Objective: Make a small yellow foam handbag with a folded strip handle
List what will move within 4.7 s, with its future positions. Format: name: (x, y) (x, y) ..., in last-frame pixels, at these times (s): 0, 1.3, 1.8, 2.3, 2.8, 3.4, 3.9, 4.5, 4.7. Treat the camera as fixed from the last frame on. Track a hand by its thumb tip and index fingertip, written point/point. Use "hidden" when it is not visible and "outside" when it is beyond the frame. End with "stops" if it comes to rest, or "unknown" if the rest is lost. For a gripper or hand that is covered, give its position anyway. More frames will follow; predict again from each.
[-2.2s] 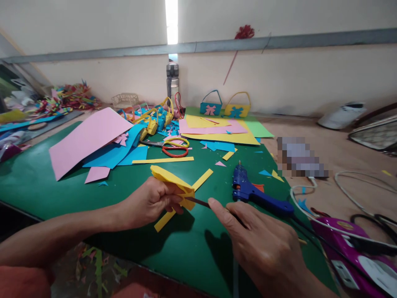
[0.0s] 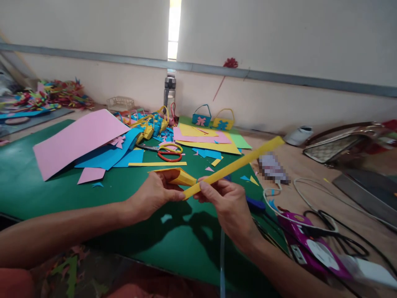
folded yellow foam bag body: (178, 177) (190, 190) (190, 190) (188, 190) (189, 188) (190, 188) (189, 189) (188, 190) (183, 180)
long yellow foam strip: (232, 167) (287, 183) (290, 187) (289, 189) (290, 185) (290, 178) (291, 181) (291, 185) (247, 161)
left hand: (189, 197)/(191, 183) (199, 199)/(203, 194) (200, 195)/(201, 197) (202, 195)/(201, 198) (203, 196)/(196, 202) (201, 193)/(197, 200) (200, 194)/(199, 201) (199, 194)/(200, 199) (188, 184)/(191, 182)
right hand: (197, 180)/(196, 182) (204, 184)/(205, 196) (204, 185)/(202, 196) (202, 189)/(201, 200) (202, 188)/(201, 201) (203, 185)/(203, 201) (202, 188)/(202, 200) (204, 186)/(205, 200) (201, 181)/(206, 201)

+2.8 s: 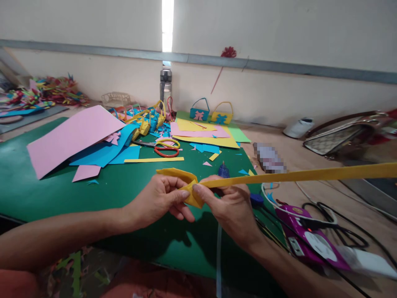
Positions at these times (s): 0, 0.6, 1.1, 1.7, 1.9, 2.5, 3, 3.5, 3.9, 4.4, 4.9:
folded yellow foam bag body: (184, 182) (185, 183) (185, 183) (183, 185) (178, 174) (175, 173) (178, 177) (173, 175) (177, 177) (179, 178) (180, 180)
thin metal craft knife: hidden hidden hidden hidden hidden (241, 204) (240, 205) (192, 184) (200, 188) stops
long yellow foam strip: (288, 176) (289, 168) (290, 172) (290, 176) (244, 153) (182, 158) stops
left hand: (198, 190)/(191, 196) (196, 187)/(193, 195) (195, 189)/(194, 196) (195, 188)/(196, 193) (183, 178)/(186, 177) (181, 176)/(180, 173) (185, 180)/(183, 176) (183, 179)/(185, 178) (183, 184)/(186, 179) (185, 184)/(188, 185) (186, 185)/(190, 191)
right hand: (198, 183)/(197, 195) (199, 179)/(199, 195) (197, 182)/(198, 195) (199, 180)/(201, 194) (197, 175)/(202, 195) (240, 191)/(238, 195) (250, 214)/(243, 207) (219, 199)/(199, 185) (217, 194)/(202, 185) (222, 192)/(203, 183) (220, 192)/(202, 184)

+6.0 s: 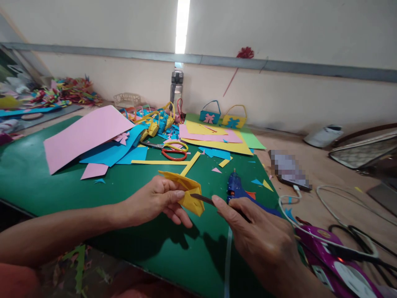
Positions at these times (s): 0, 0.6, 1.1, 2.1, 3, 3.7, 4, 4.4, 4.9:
left hand: (193, 191)/(197, 203) (194, 192)/(195, 206) (194, 190)/(197, 201) (193, 190)/(198, 198) (192, 190)/(198, 193) (191, 188)/(196, 196) (191, 188)/(195, 198) (191, 189)/(194, 198) (191, 196)/(188, 206)

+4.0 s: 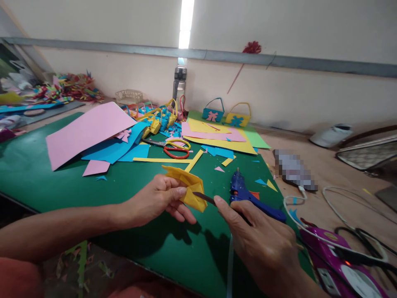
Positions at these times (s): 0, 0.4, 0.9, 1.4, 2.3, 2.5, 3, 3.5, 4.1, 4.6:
folded yellow foam bag body: (189, 185) (189, 184) (190, 189) (187, 196) (190, 203) stops
thin metal craft knife: (212, 200) (211, 201) (209, 203) (203, 212) (205, 219) (205, 221) (205, 220) stops
left hand: (195, 187)/(198, 196) (195, 188)/(197, 197) (194, 195)/(191, 205) (190, 203)/(182, 215) (189, 210)/(182, 225) (188, 211)/(187, 224) (188, 209)/(184, 224) (187, 207)/(186, 220) (188, 206)/(183, 222) (188, 207)/(186, 223)
right hand: (237, 211)/(216, 198) (237, 211)/(215, 198) (240, 212)/(213, 201) (218, 216)/(204, 209) (207, 216)/(209, 232) (207, 216)/(212, 235) (207, 218)/(213, 239) (210, 217)/(212, 233) stops

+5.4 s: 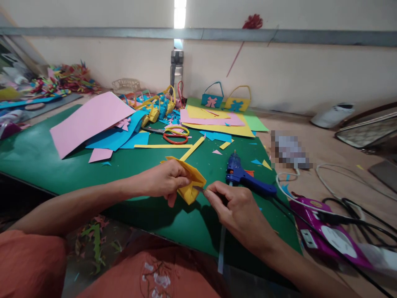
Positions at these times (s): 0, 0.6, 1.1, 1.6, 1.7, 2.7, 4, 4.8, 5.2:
left hand: (189, 184)/(184, 197) (190, 183)/(196, 195) (191, 184)/(194, 197) (190, 183)/(190, 197) (190, 183)/(188, 196) (191, 185)/(189, 198) (192, 183)/(197, 193) (193, 182)/(199, 192) (191, 181)/(191, 194)

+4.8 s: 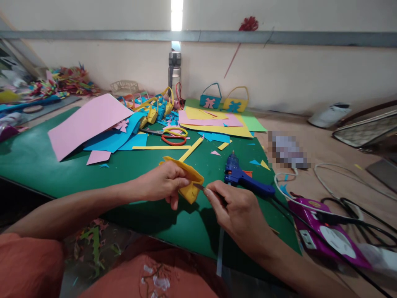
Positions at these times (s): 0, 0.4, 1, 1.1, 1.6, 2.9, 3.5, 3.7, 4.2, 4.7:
left hand: (191, 183)/(196, 193) (189, 182)/(189, 195) (189, 183)/(191, 195) (189, 183)/(190, 196) (189, 183)/(196, 193) (190, 183)/(191, 195) (190, 183)/(191, 196) (191, 181)/(188, 193) (190, 179)/(189, 189) (190, 180)/(192, 189)

